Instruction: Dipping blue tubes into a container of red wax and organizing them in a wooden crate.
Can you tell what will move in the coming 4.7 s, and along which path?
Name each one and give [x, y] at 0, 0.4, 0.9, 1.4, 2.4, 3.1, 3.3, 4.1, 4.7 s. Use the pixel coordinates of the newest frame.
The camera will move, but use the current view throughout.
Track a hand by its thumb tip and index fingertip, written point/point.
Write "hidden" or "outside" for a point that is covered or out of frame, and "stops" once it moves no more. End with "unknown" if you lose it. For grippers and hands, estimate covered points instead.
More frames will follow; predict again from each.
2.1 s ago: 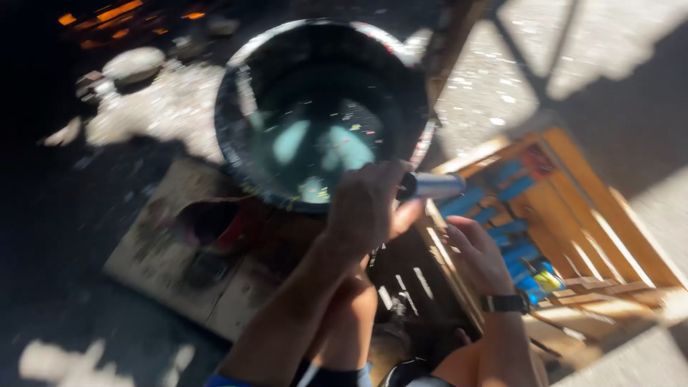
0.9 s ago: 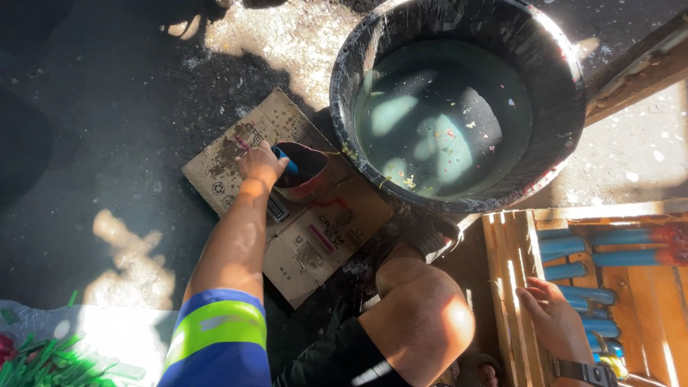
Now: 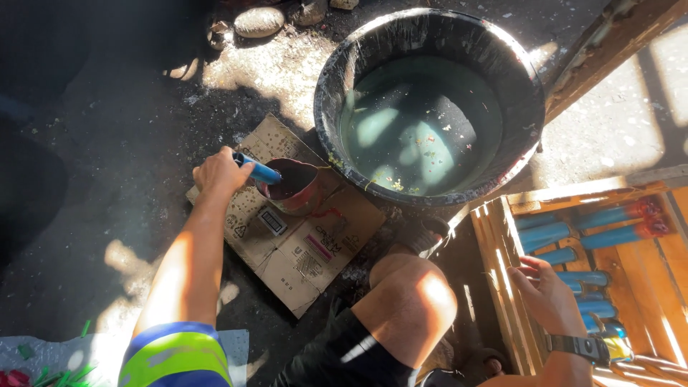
blue tube with red wax tip: [258, 170] [251, 167] [366, 126] [397, 149] [272, 142] [279, 176] [273, 173] [261, 168] [322, 118]
left hand: [253, 162]/[232, 160] [246, 155]/[220, 149] [361, 122]/[344, 107] [397, 146]/[383, 134] [266, 139]/[246, 126] [280, 173]/[259, 163] [274, 169]/[257, 165] [254, 160]/[236, 150] [319, 114]/[308, 109]
right hand: [511, 269]/[520, 261] [512, 267]/[519, 259] [462, 269]/[473, 254] [457, 274]/[467, 257] [457, 279]/[466, 262] [455, 281]/[462, 268] [455, 280]/[463, 265] [460, 275]/[469, 259] [455, 268]/[464, 254]

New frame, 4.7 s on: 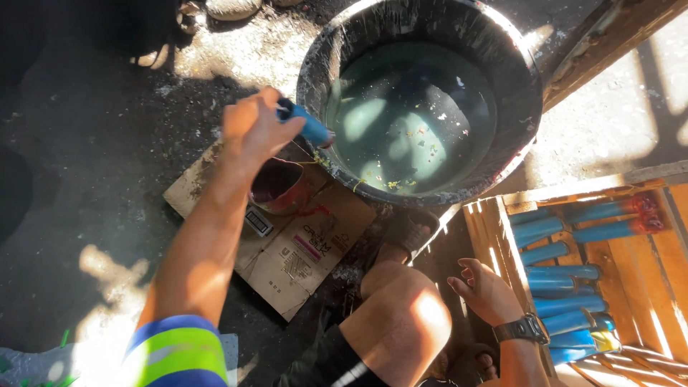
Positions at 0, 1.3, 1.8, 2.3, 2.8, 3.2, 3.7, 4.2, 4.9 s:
blue tube with red wax tip: [305, 124] [326, 126] [258, 167] [267, 172] [242, 170] [230, 152] [382, 124] [404, 145] [360, 117]
left hand: [302, 120]/[289, 113] [323, 127]/[313, 106] [257, 162]/[238, 150] [268, 172]/[253, 161] [238, 163]/[215, 151] [226, 146]/[204, 131] [383, 119]/[370, 97] [405, 143]/[397, 130] [344, 115]/[328, 105]

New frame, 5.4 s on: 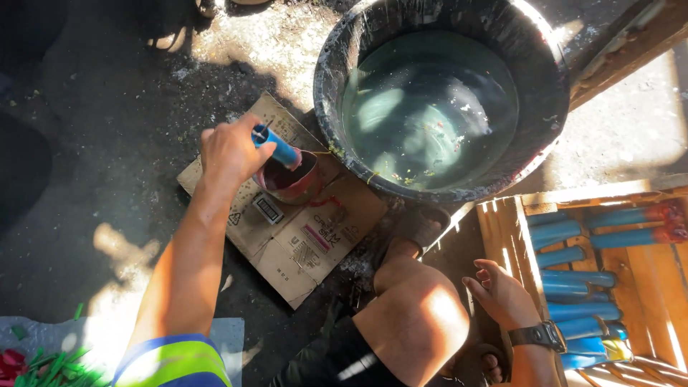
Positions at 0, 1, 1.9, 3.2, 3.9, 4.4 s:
blue tube with red wax tip: [277, 147] [252, 171] [349, 99] [408, 130] outside outside
left hand: [273, 145]/[259, 127] [229, 173]/[228, 181] [334, 96]/[320, 83] [391, 130]/[374, 114] outside [677, 320]/outside
right hand: [467, 280]/[476, 263] [468, 283]/[476, 267] [474, 276]/[484, 258] [475, 270]/[486, 251] outside outside

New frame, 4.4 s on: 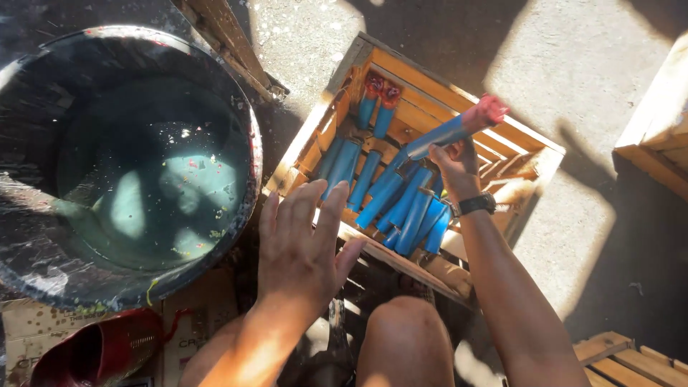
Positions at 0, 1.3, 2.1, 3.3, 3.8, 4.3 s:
blue tube with red wax tip: [449, 132] [402, 120] [397, 124] stops
blue tube: [389, 175] [389, 175] [389, 175] [386, 174] [395, 174] [371, 204]
left hand: [363, 236]/[341, 189] [314, 190]/[318, 179] [316, 201]/[318, 187] [353, 226]/[330, 182] [342, 230]/[319, 169] [306, 236]/[295, 194]
right hand: [431, 146]/[441, 136] [390, 130]/[406, 125] [401, 148]/[415, 137] [400, 155]/[408, 144] [446, 158]/[441, 144] [439, 220]/[451, 179]

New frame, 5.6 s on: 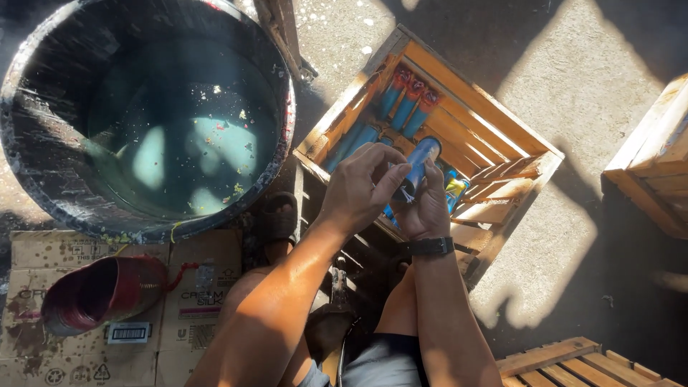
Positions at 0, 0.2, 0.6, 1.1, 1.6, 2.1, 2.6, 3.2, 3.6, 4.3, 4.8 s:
blue tube: [417, 168] [410, 173] [414, 184] [409, 178] [80, 210] [17, 300] [80, 295] [37, 315] [6, 331] [89, 204] [191, 181]
left hand: [408, 166]/[405, 164] [399, 160]/[397, 171] [406, 164]/[407, 172] [415, 200]/[399, 163] [70, 219]/[25, 206] outside [64, 296]/[39, 310] [5, 321]/outside outside [68, 210]/[25, 201] [190, 177]/[159, 169]
right hand: [427, 158]/[415, 165] [421, 161]/[410, 166] [417, 157]/[401, 168] [411, 146]/[388, 155] [403, 161]/[378, 162] [387, 167]/[375, 169] [374, 170]/[365, 175] [381, 171]/[371, 174] [396, 173]/[384, 175] [395, 170]/[383, 171] [393, 169]/[382, 170]

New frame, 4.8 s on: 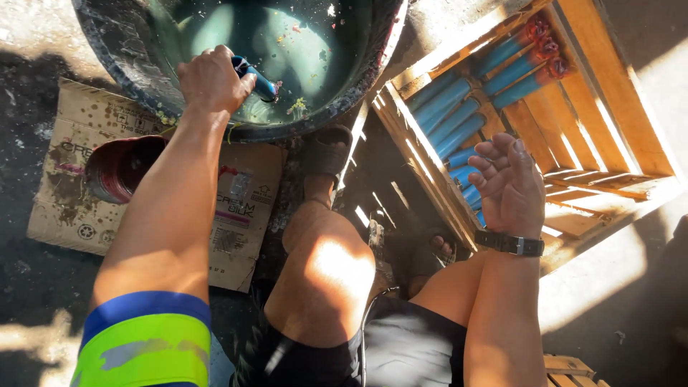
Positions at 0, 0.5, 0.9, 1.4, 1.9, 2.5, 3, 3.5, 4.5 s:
blue tube: [255, 81] [251, 77] [242, 58] [75, 96] [81, 170] [127, 165] [60, 164] [22, 99] [264, 69]
left hand: [257, 76]/[226, 56] [246, 73]/[218, 52] [235, 52]/[205, 26] [26, 90]/outside [58, 170]/[21, 170] [118, 163]/[90, 164] [23, 165]/outside outside [260, 63]/[231, 53]
right hand: [519, 141]/[497, 138] [517, 145]/[497, 140] [516, 148]/[493, 142] [523, 147]/[499, 141] [523, 148]/[500, 144] [516, 149]/[494, 145] [524, 142]/[500, 139] [525, 142]/[502, 137] [619, 183]/[591, 162]

